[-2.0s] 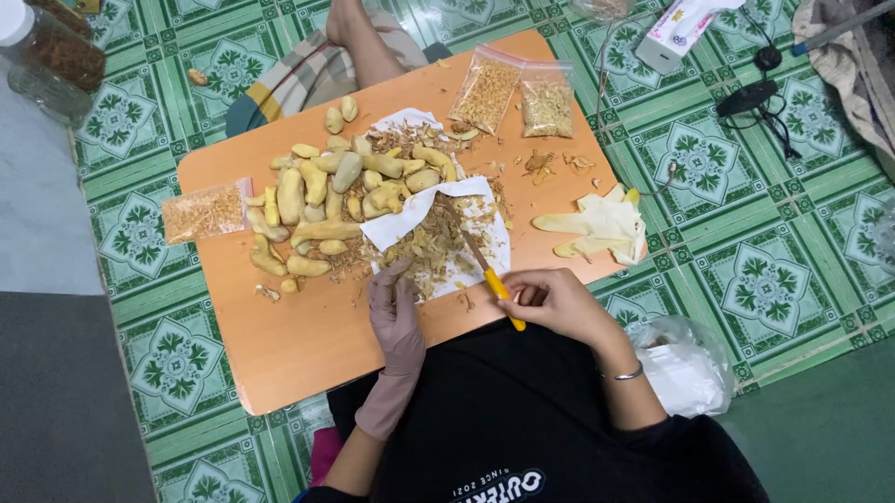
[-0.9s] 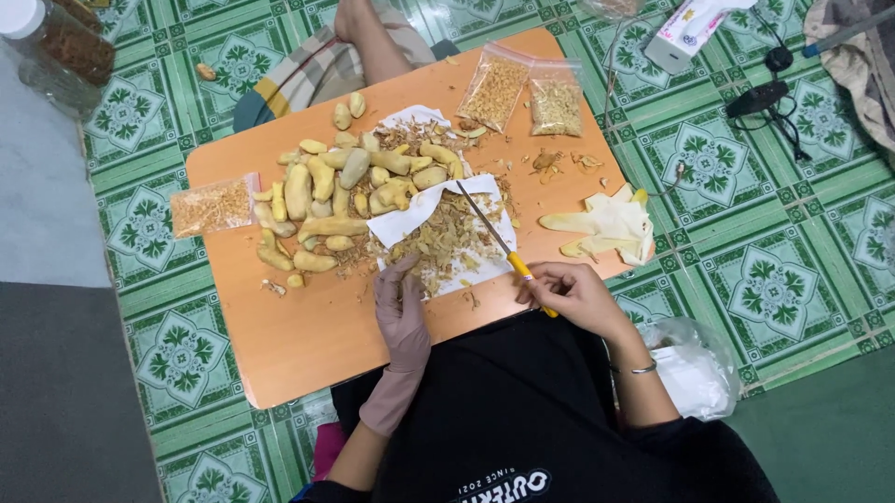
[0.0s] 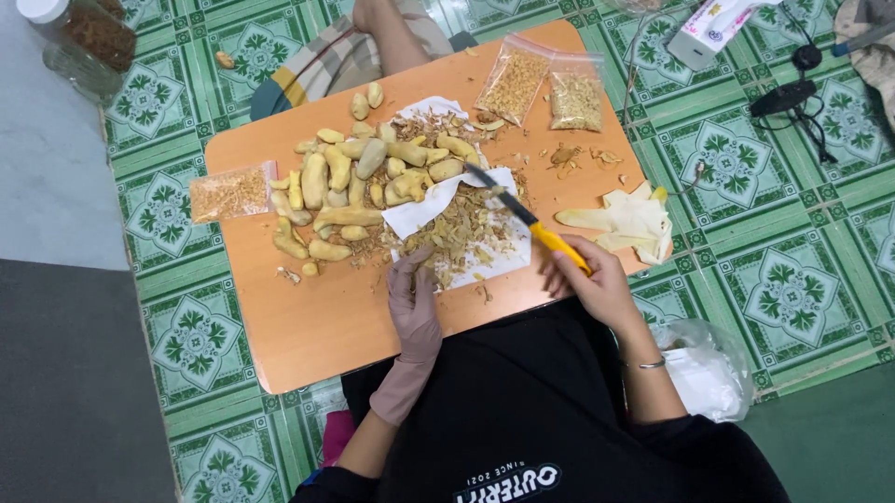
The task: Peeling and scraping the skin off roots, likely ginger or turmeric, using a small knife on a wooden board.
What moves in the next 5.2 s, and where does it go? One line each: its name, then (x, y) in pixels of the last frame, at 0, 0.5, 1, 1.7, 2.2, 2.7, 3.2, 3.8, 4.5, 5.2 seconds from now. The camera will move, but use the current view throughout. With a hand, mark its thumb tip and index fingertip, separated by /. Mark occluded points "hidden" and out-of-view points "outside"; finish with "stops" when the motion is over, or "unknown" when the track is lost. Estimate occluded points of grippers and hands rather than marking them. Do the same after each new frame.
small knife with yellow handle: (529, 221) (534, 200) (490, 201) (497, 218) (524, 233) (553, 237) (506, 242) (483, 281) (493, 260) (486, 275)
left hand: (422, 268)/(430, 249) (422, 269)/(430, 250) (425, 270)/(431, 249) (424, 269)/(431, 252) (423, 269)/(432, 249) (412, 273)/(414, 246) (408, 271)/(409, 243) (392, 277)/(410, 240) (439, 289)/(404, 239) (441, 283)/(409, 240)
right hand: (557, 252)/(546, 239) (550, 235)/(542, 201) (510, 236)/(501, 201) (520, 255)/(510, 224) (549, 273)/(538, 240) (588, 270)/(576, 241) (524, 253)/(527, 253) (491, 285)/(506, 273) (500, 269)/(515, 258) (491, 279)/(511, 269)

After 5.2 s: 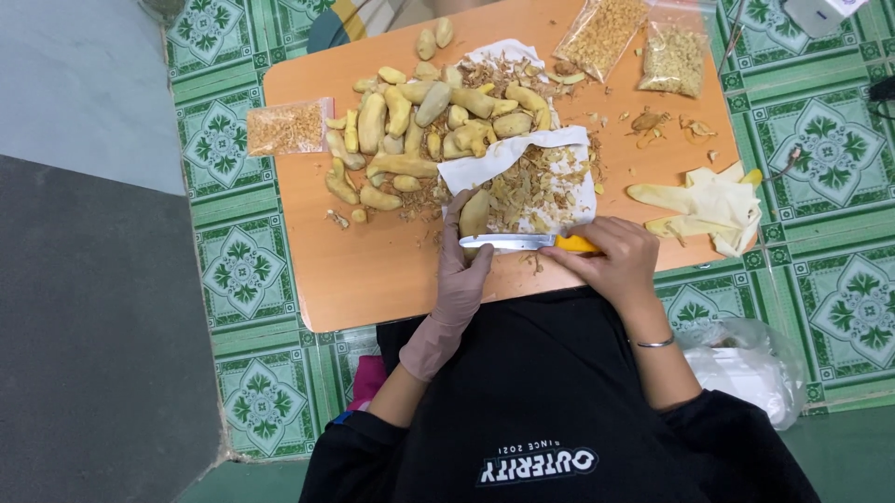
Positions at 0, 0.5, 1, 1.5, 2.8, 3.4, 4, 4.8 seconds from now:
small knife with yellow handle: (541, 242) (544, 235) (548, 227) (544, 239) (552, 217) (576, 187) (599, 172) (539, 251)
left hand: (491, 245)/(462, 194) (494, 233)/(468, 193) (507, 237)/(468, 195) (500, 238)/(460, 189) (477, 232)/(457, 191) (471, 231)/(453, 191) (474, 229)/(452, 188) (497, 241)/(451, 184)
right hand: (547, 247)/(571, 239) (546, 244)/(573, 236) (554, 236)/(578, 230) (551, 245)/(575, 238) (563, 226)/(582, 221) (592, 212)/(595, 195) (613, 201)/(623, 187) (545, 256)/(564, 243)

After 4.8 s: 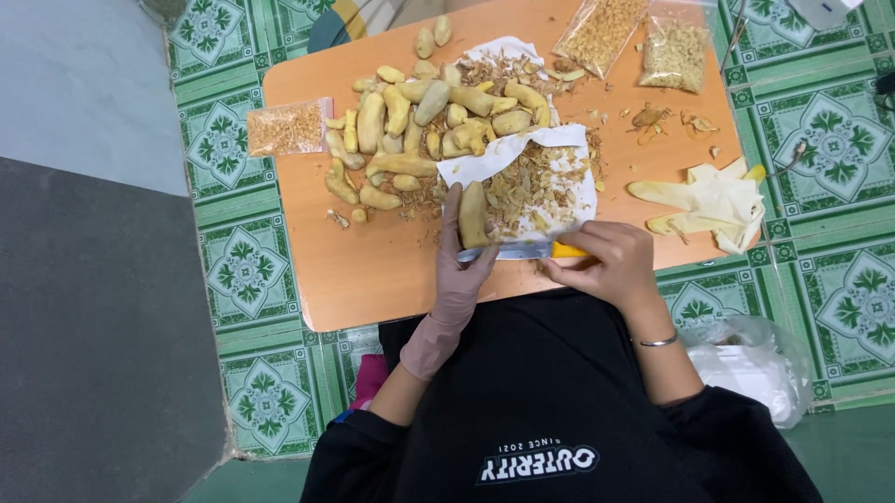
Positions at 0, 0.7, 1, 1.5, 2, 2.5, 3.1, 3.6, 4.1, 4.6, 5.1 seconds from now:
small knife with yellow handle: (538, 250) (541, 235) (567, 193) (579, 191) (586, 196) (540, 231) (533, 244) (537, 237) (536, 241) (536, 237) (539, 233)
left hand: (496, 240)/(449, 184) (439, 233)/(451, 187) (439, 231)/(450, 187) (440, 232)/(451, 187) (442, 232)/(449, 187) (447, 234)/(451, 185) (488, 246)/(453, 188) (494, 242)/(454, 189) (490, 241)/(456, 191) (489, 233)/(460, 196) (493, 230)/(473, 203)
right hand: (545, 255)/(564, 242) (548, 244)/(566, 231) (579, 211)/(592, 196) (593, 201)/(590, 201) (601, 212)/(602, 208) (560, 243)/(565, 231) (544, 252)/(562, 243) (547, 243)/(566, 236) stops

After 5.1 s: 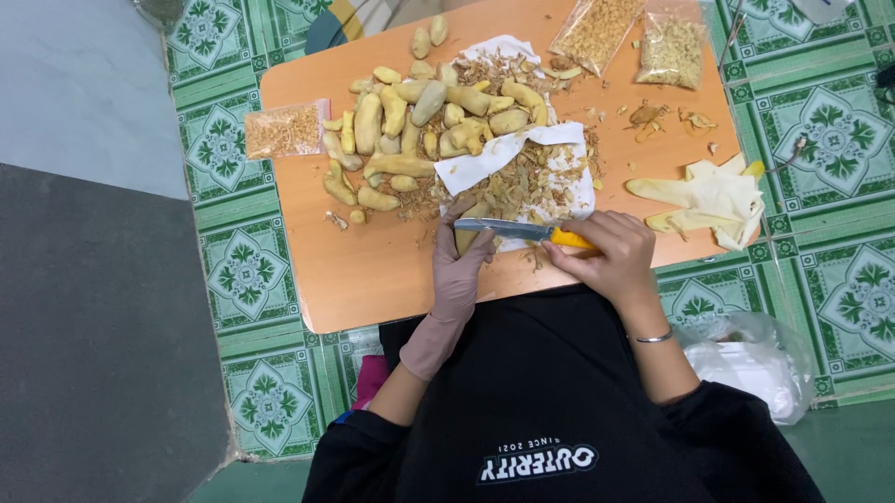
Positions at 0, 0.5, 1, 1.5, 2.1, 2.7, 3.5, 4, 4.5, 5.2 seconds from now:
small knife with yellow handle: (537, 232) (562, 177) (556, 181) (576, 193) (583, 195) (532, 226) (544, 218) (548, 211) (526, 238) (530, 231)
pale ginger root piece: (471, 226) (470, 225) (469, 223) (467, 218) (472, 213) (489, 210) (491, 212) (491, 218) (482, 218) (481, 209)
left hand: (490, 229)/(470, 202) (498, 233)/(465, 197) (488, 232)/(466, 195) (467, 231)/(454, 184) (485, 232)/(455, 184) (504, 238)/(472, 184) (510, 239)/(474, 187) (508, 236)/(480, 183) (498, 241)/(461, 186) (495, 240)/(457, 189)
right hand: (547, 241)/(566, 231) (577, 204)/(588, 189) (579, 199)/(572, 195) (603, 207)/(598, 201) (602, 220)/(602, 198) (548, 237)/(549, 220) (553, 228)/(557, 216) (558, 223)/(558, 208) (536, 242)/(545, 227) (541, 238)/(550, 223)

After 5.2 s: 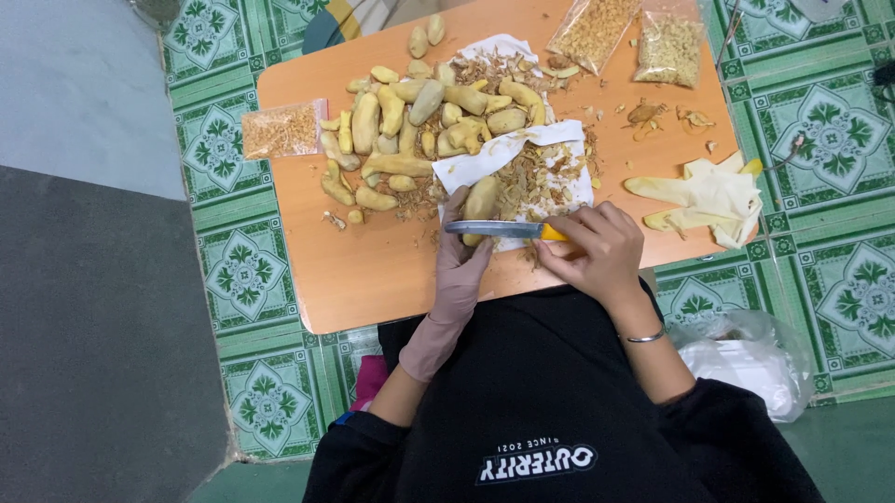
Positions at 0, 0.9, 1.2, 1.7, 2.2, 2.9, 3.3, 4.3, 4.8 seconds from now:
left hand: (493, 240)/(456, 189) (475, 231)/(475, 200) (483, 231)/(472, 188) (494, 257)/(474, 186) (499, 247)/(467, 186) (502, 244)/(468, 190) (505, 242)/(470, 188) (503, 241)/(465, 188) (507, 246)/(470, 195)

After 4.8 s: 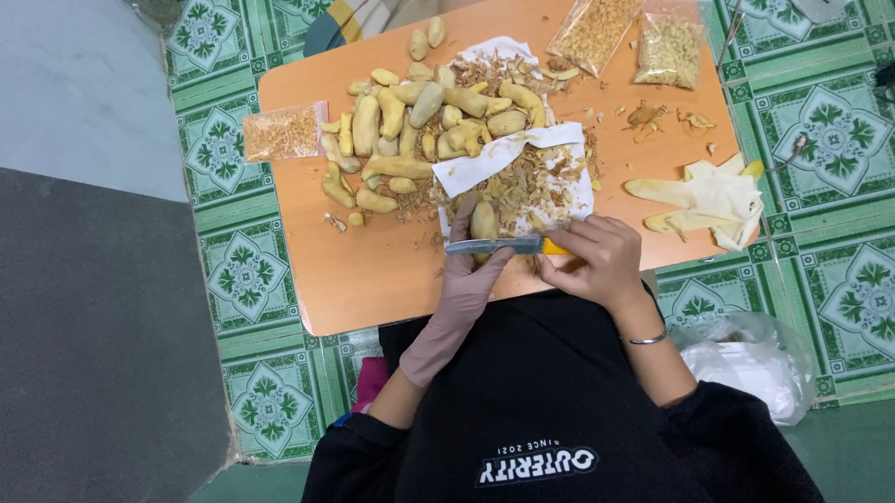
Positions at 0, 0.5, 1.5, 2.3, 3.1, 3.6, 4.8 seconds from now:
small knife with yellow handle: (529, 245) (528, 247) (531, 246) (570, 144) (585, 166) (617, 157) (525, 245)
left hand: (508, 249)/(471, 197) (508, 246)/(471, 190) (513, 251)/(484, 209) (510, 245)/(481, 199) (489, 241)/(463, 188) (487, 241)/(457, 190) (505, 247)/(478, 195)
right hand: (537, 251)/(550, 238) (536, 254)/(547, 239) (541, 249)/(551, 236) (582, 179)/(588, 160) (596, 198)/(605, 185) (628, 190)/(634, 174) (530, 247)/(546, 235)

